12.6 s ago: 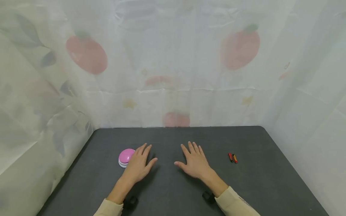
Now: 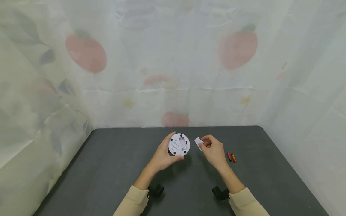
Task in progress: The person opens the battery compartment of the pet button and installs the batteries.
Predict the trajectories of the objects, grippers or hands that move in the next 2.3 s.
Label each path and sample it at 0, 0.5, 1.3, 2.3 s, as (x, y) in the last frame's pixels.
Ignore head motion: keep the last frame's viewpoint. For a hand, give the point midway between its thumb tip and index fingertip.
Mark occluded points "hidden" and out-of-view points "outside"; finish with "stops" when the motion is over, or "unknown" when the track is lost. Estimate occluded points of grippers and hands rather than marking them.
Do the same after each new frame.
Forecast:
white battery cover: (199, 143) (204, 149) (205, 152) (206, 152)
right hand: (197, 143) (201, 149) (203, 150) (226, 157)

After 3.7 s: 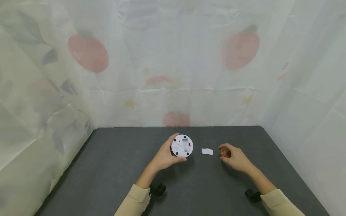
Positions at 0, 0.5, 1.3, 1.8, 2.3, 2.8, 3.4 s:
red and black battery: (222, 153) (209, 151) (196, 143) (188, 142) (186, 146) stops
right hand: (217, 154) (204, 153) (191, 143) (183, 141) (180, 144) (181, 143) (182, 141)

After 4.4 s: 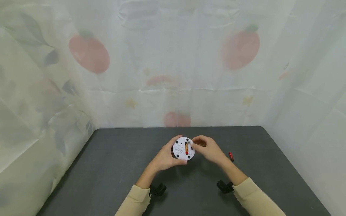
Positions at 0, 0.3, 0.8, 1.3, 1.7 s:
right hand: (187, 145) (192, 146) (203, 150) (215, 150) (224, 151)

